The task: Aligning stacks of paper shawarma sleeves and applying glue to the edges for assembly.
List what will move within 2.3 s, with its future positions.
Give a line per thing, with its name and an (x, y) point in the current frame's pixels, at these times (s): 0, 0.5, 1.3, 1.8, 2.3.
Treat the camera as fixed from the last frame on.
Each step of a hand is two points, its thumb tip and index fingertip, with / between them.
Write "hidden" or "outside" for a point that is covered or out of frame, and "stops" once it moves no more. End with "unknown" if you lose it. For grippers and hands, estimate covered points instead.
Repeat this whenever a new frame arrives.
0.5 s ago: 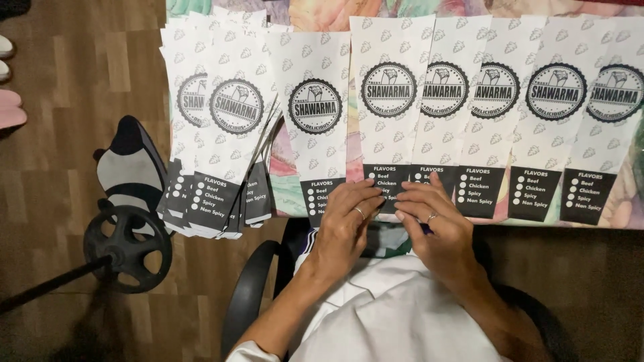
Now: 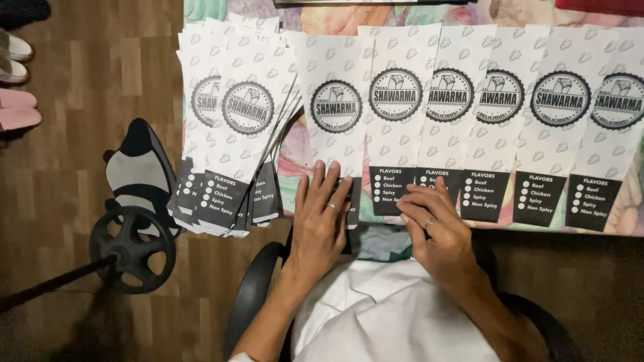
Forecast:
white paper shawarma sleeve with black flavor label: (336, 127) (349, 114) (348, 112) (355, 111) (362, 112)
left hand: (347, 200)/(351, 177) (348, 211)/(347, 199) (343, 208)/(339, 206) (339, 205)/(345, 201) (360, 218)/(379, 207)
right hand: (403, 213)/(398, 205) (386, 216)/(380, 208) (352, 209)/(358, 208) (376, 203)/(364, 208) outside

